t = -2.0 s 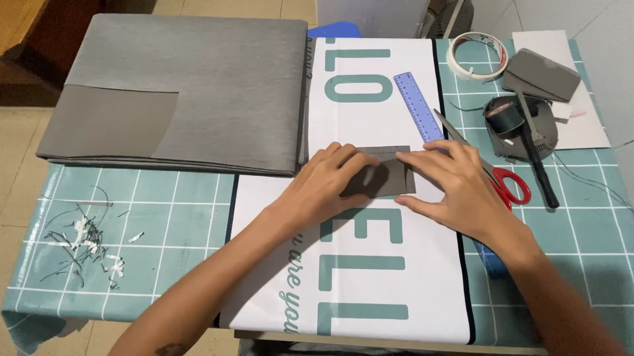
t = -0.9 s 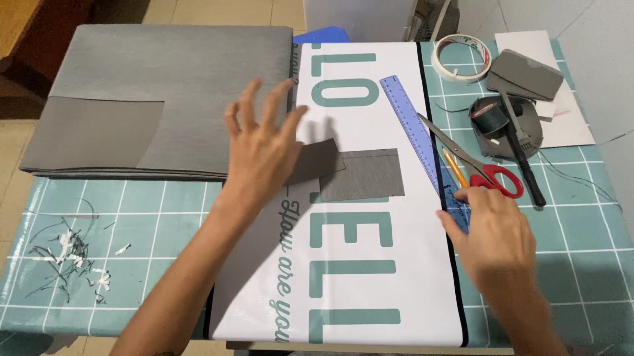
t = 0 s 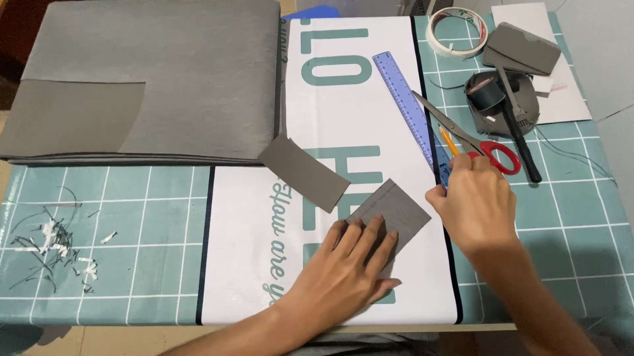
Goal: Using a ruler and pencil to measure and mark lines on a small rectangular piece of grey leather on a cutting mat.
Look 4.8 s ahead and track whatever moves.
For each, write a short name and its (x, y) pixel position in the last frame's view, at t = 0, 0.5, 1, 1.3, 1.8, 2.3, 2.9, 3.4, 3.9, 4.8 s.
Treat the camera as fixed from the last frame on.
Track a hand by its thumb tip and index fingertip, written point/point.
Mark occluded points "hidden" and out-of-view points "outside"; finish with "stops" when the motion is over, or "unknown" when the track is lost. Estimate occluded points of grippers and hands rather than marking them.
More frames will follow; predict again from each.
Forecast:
grey leather rectangle with pencil line: (384, 227) (378, 205) (382, 202) (382, 201) (377, 207) (362, 200) (367, 196) (368, 191) (371, 200) (367, 197)
blue transparent ruler: (420, 136) (409, 154) (379, 195) (376, 188) (374, 185) (373, 183) (373, 183) (373, 183) (369, 183) (369, 172)
orange pencil: (452, 145) (452, 145) (452, 145) (452, 145) (477, 188) (477, 185) (381, 200) (398, 211) (466, 131) (422, 174)
left hand: (398, 282)/(393, 232) (358, 237)/(375, 218) (395, 239)/(385, 188) (383, 230)/(382, 180) (366, 233)/(383, 171) (315, 217)/(338, 204) (372, 239)/(366, 202) (384, 231)/(371, 208) (388, 239)/(374, 167) (383, 235)/(374, 158)
right hand: (443, 188)/(459, 166) (441, 210)/(439, 189) (466, 174)/(466, 168) (465, 156)/(467, 148) (469, 192)/(480, 175) (472, 190)/(488, 178) (444, 161)/(428, 151) (383, 220)/(383, 209) (434, 156)/(440, 128) (400, 230)/(413, 188)

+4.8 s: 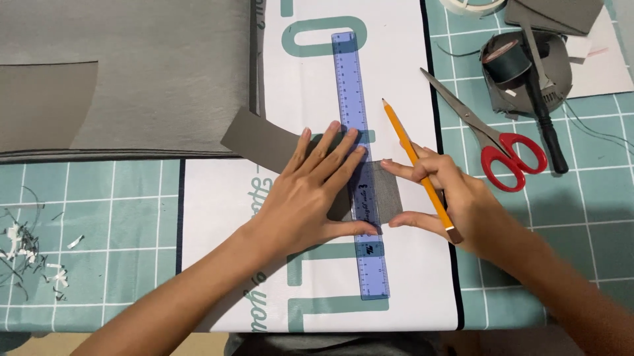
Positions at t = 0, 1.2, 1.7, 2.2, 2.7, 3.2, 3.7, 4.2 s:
orange pencil: (420, 170) (427, 156) (427, 156) (482, 141) (501, 145) (491, 149) (508, 177) (422, 185)
right hand: (396, 228)/(412, 181) (395, 215)/(419, 165) (398, 215)/(418, 163) (496, 163)/(469, 144) (523, 175)/(482, 114) (471, 156)/(484, 120) (486, 150)/(493, 143) (389, 216)/(386, 159)

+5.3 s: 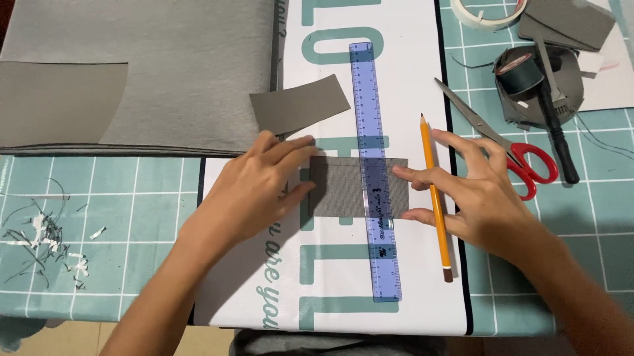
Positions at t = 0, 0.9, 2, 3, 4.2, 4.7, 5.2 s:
blue transparent ruler: (374, 170) (374, 170) (384, 175) (384, 175) (385, 175) (384, 175) (394, 200)
orange pencil: (435, 196) (444, 186) (443, 182) (443, 182) (537, 200) (537, 203) (460, 289)
left hand: (309, 184)/(313, 152) (293, 180)/(310, 162) (389, 230)/(385, 146) (392, 234)/(383, 150) (392, 232)/(385, 148) (392, 232)/(382, 149) (378, 222)/(373, 177)
right hand: (410, 219)/(401, 176) (412, 207)/(413, 165) (417, 212)/(417, 167) (418, 211)/(416, 164) (466, 163)/(481, 158) (465, 160)/(474, 151) (414, 273)/(420, 233)

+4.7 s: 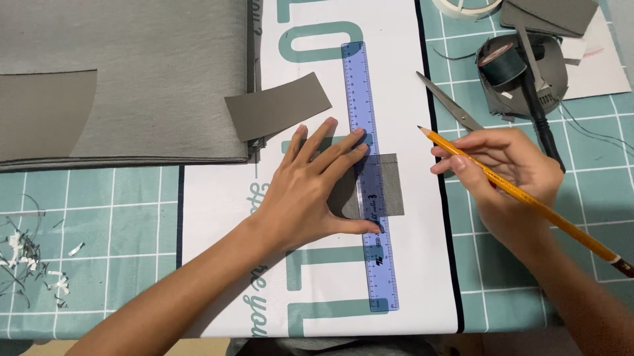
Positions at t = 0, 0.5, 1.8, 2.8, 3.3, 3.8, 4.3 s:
blue transparent ruler: (369, 174) (381, 199) (433, 231) (436, 202) (457, 263) (437, 248) (437, 237)
orange pencil: (523, 198) (450, 287) (505, 268) (540, 277) (508, 277) (479, 277) (475, 271)
left hand: (379, 233)/(365, 147) (364, 223)/(356, 177) (328, 267)/(329, 240) (314, 288)/(289, 257) (348, 297)/(354, 297) (370, 308)/(353, 271) (377, 304)/(351, 244)
right hand: (449, 156)/(457, 146) (404, 272)/(408, 232) (469, 264)/(470, 235) (510, 253)/(552, 244) (548, 273)/(560, 253) (433, 272)/(451, 265) (442, 260)/(440, 245)

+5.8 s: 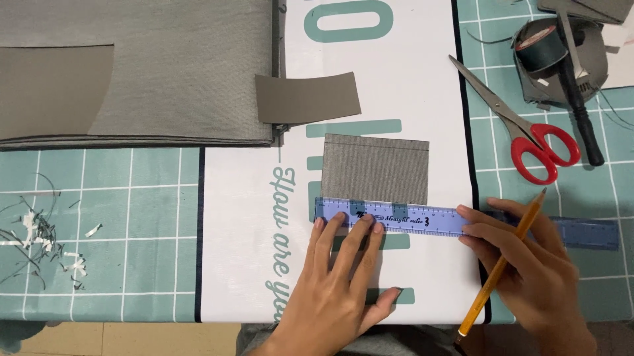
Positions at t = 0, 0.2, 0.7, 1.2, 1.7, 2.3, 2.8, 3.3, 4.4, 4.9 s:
orange pencil: (503, 260) (505, 260) (505, 260) (507, 260) (506, 260) (502, 262) (506, 260) (505, 259) (456, 242) (458, 245)
left hand: (402, 290)/(380, 229) (404, 290)/(380, 229) (403, 291)/(381, 230) (404, 291)/(380, 230) (402, 291)/(380, 229) (403, 289)/(379, 228) (402, 289)/(380, 229) (402, 289)/(380, 228) (422, 291)/(389, 218) (419, 283)/(388, 218)
right hand: (466, 246)/(469, 225) (468, 245)/(469, 227) (468, 242)/(470, 226) (468, 243)/(472, 226) (467, 245)/(470, 226) (467, 245)/(467, 223) (469, 246)/(470, 223) (469, 246)/(470, 224) (418, 241)/(415, 214) (418, 244)/(419, 217)

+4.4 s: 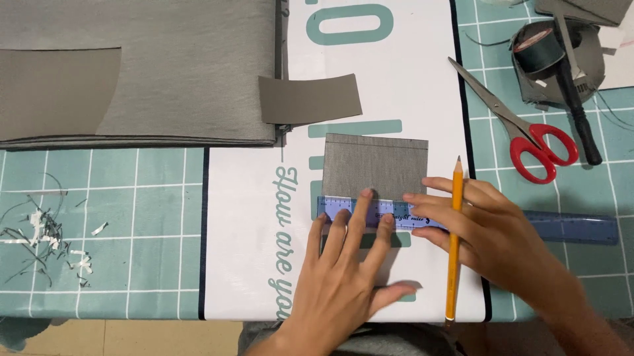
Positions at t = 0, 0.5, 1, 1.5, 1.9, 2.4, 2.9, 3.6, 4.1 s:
left hand: (422, 288)/(389, 216) (419, 280)/(387, 216) (418, 278)/(388, 216) (414, 277)/(389, 218) stops
right hand: (418, 240)/(414, 212) (418, 242)/(418, 215) (416, 242)/(417, 214) (418, 245)/(419, 209) (417, 246)/(420, 205) (422, 242)/(422, 206) (426, 224)/(414, 186) (417, 232)/(404, 188) (414, 233)/(402, 189)

